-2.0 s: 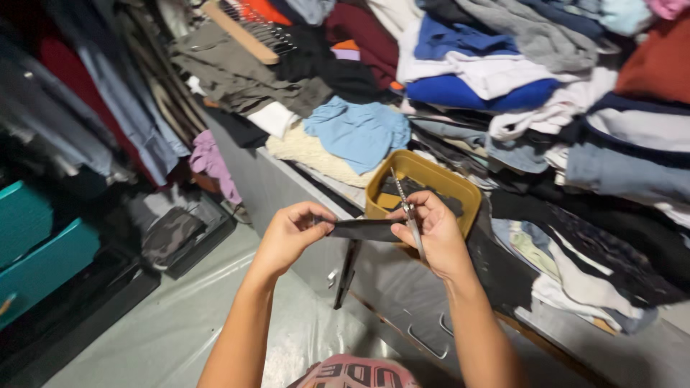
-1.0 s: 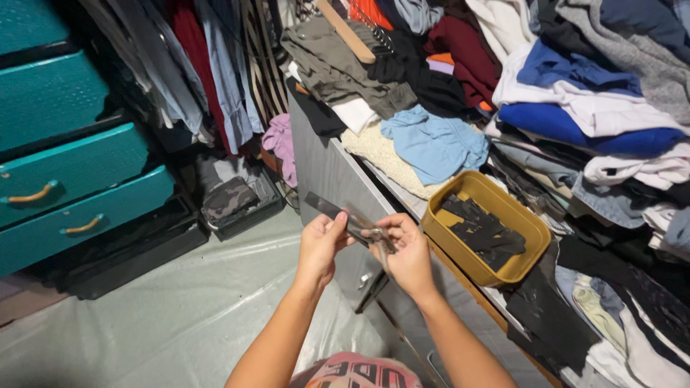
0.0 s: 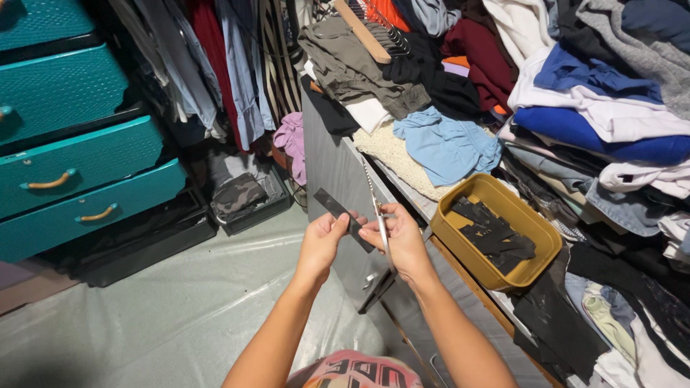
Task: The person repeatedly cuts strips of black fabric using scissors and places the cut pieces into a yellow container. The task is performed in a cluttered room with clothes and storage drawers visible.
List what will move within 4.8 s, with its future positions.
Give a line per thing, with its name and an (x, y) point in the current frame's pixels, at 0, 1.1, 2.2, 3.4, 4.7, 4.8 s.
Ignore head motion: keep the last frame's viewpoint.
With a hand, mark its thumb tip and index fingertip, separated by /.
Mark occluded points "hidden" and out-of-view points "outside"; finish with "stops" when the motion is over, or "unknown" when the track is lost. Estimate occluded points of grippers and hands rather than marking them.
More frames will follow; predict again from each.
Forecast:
silver serrated scissors: (378, 213) (365, 218) (357, 256) (353, 247) stops
black fabric strip: (344, 219) (335, 219) (289, 189) (316, 217) (328, 229) (336, 234)
left hand: (347, 215)/(357, 215) (323, 205)/(328, 203) (292, 190)/(292, 201) (322, 222)/(323, 222) (335, 239)/(336, 237) (340, 244)/(340, 241)
right hand: (362, 232)/(374, 211) (351, 237)/(365, 217) (372, 270)/(348, 271) (356, 252)/(350, 249) (349, 259)/(347, 245) (352, 255)/(347, 240)

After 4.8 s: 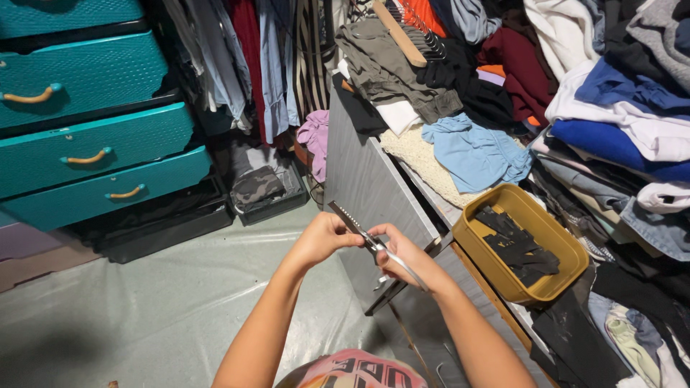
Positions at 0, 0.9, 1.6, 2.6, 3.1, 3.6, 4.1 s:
silver serrated scissors: (372, 241) (373, 234) (522, 240) (667, 326) (669, 330) outside (608, 268)
black fabric strip: (357, 231) (360, 229) (460, 205) (504, 226) stops
black fabric strip: hidden hidden hidden hidden (604, 345) (636, 321) (535, 253)
left hand: (361, 242)/(360, 238) (369, 244)/(368, 240) (473, 217)/(461, 196) (581, 348)/(586, 339) (606, 337)/(615, 331) (641, 293)/(668, 288) (500, 242)/(506, 233)
right hand: (374, 253)/(368, 238) (373, 253)/(373, 233) (507, 247)/(524, 233) (639, 327)/(661, 326) (640, 332)/(664, 332) (671, 325)/outside (562, 270)/(590, 263)

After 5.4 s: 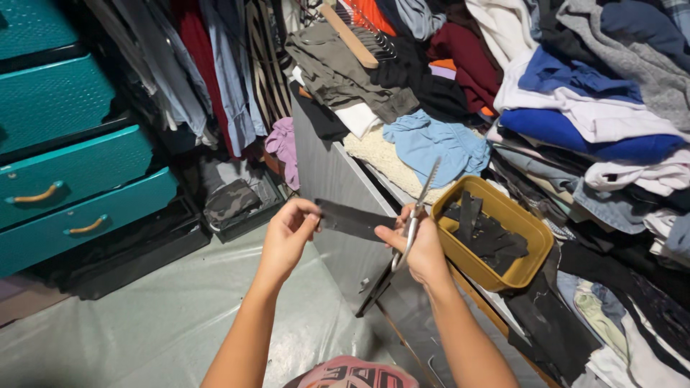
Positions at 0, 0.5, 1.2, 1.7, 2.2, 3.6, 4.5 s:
silver serrated scissors: (415, 216) (408, 205) (391, 204) (344, 217) (343, 214) (355, 213) (365, 247)
black fabric strip: (357, 221) (350, 220) (339, 231) (339, 242) (336, 240) (298, 200) (287, 190)
left hand: (316, 217)/(317, 212) (315, 218)/(314, 208) (307, 222)/(300, 231) (326, 229)/(314, 236) (323, 234)/(317, 234) (301, 191)/(302, 205) (283, 181)/(290, 189)
right hand: (380, 231)/(400, 221) (376, 223)/(396, 211) (374, 219)/(384, 211) (336, 242)/(344, 228) (336, 241)/(341, 220) (343, 233)/(353, 220) (385, 254)/(355, 259)

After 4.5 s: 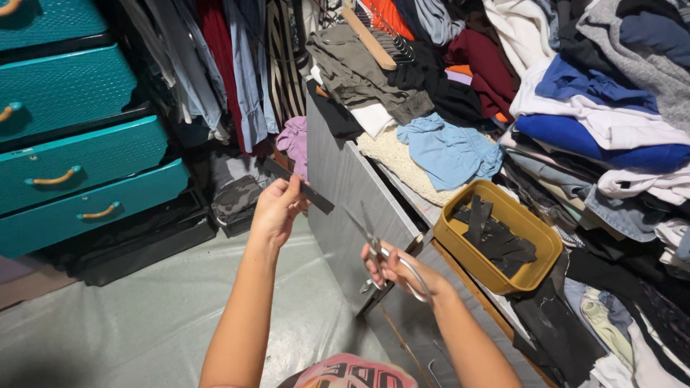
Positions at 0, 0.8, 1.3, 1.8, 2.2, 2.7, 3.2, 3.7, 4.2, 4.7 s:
silver serrated scissors: (375, 246) (374, 246) (373, 244) (378, 246) (376, 246) (375, 242) (371, 238) (408, 230) (546, 249) (611, 302)
black fabric strip: (299, 186) (326, 198) (330, 205) (340, 217) (344, 221) (349, 225) (358, 230) (376, 224) (480, 213) (481, 219)
left hand: (295, 177)/(302, 185) (323, 188)/(329, 191) (329, 199)/(332, 201) (341, 215)/(342, 216) (344, 220)/(343, 219) (350, 226)/(348, 225) (360, 235)/(360, 232) (380, 218)/(378, 218) (489, 208)/(477, 197) (553, 290)/(555, 287)
right hand: (395, 253)/(364, 258) (395, 249)/(366, 262) (377, 255)/(374, 266) (380, 249)/(376, 255) (372, 261)/(380, 258) (371, 260)/(373, 244) (370, 253)/(371, 237) (402, 246)/(410, 226) (523, 261)/(547, 251) (588, 308)/(614, 308)

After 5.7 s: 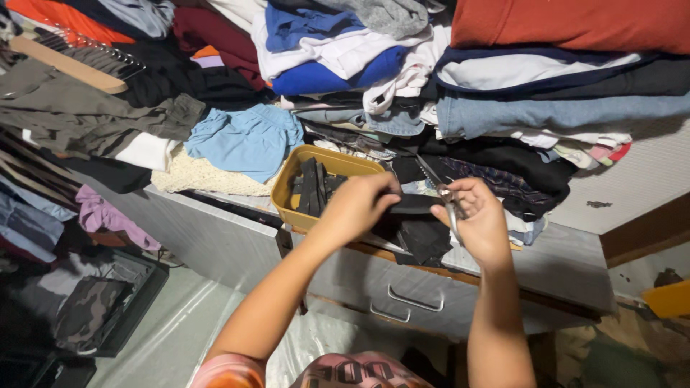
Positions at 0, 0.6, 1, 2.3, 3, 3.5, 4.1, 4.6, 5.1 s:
silver serrated scissors: (446, 196) (381, 190) (304, 211) (213, 246) (209, 253) (210, 261) (206, 258) (207, 314) (203, 309)
black fabric strip: (415, 204) (321, 213) (236, 224) (168, 284) (174, 283) (173, 286) (131, 282) (75, 298) (111, 292)
left hand: (396, 200)/(392, 193) (278, 216)/(285, 206) (205, 239)/(221, 217) (151, 276)/(161, 268) (180, 276)/(181, 266) (147, 271)/(159, 265) (141, 278)/(148, 284) (77, 295)/(94, 298) (114, 290)/(128, 291)
right hand: (431, 211)/(448, 189) (361, 219)/(366, 188) (282, 231)/(291, 205) (207, 277)/(209, 254) (200, 278)/(204, 257) (200, 293)/(203, 268) (198, 289)/(201, 262) (218, 314)/(214, 329) (219, 305)/(212, 326)

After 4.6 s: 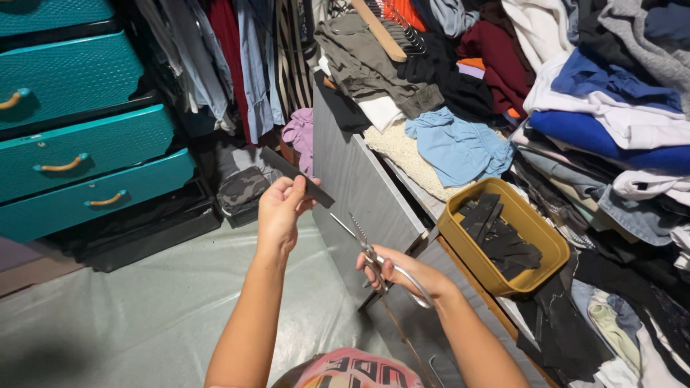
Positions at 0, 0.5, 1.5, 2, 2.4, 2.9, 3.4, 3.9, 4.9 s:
silver serrated scissors: (369, 253) (372, 248) (377, 246) (376, 242) (375, 240) (374, 240) (379, 231) (473, 231) (646, 302)
black fabric strip: (298, 178) (315, 189) (340, 212) (343, 214) (346, 217) (356, 225) (364, 228) (440, 217) (511, 227)
left hand: (300, 177)/(305, 186) (318, 190)/(322, 196) (343, 216)/(346, 215) (349, 219)/(350, 221) (354, 225)/(356, 223) (363, 238)/(366, 235) (371, 236)/(373, 233) (446, 225)/(442, 223) (577, 326)/(594, 325)
right hand: (384, 260)/(359, 268) (395, 255)/(361, 264) (381, 250)/(376, 256) (379, 253)/(375, 248) (373, 254)/(373, 246) (374, 250)/(376, 242) (381, 251)/(382, 233) (453, 248)/(476, 227) (626, 319)/(657, 312)

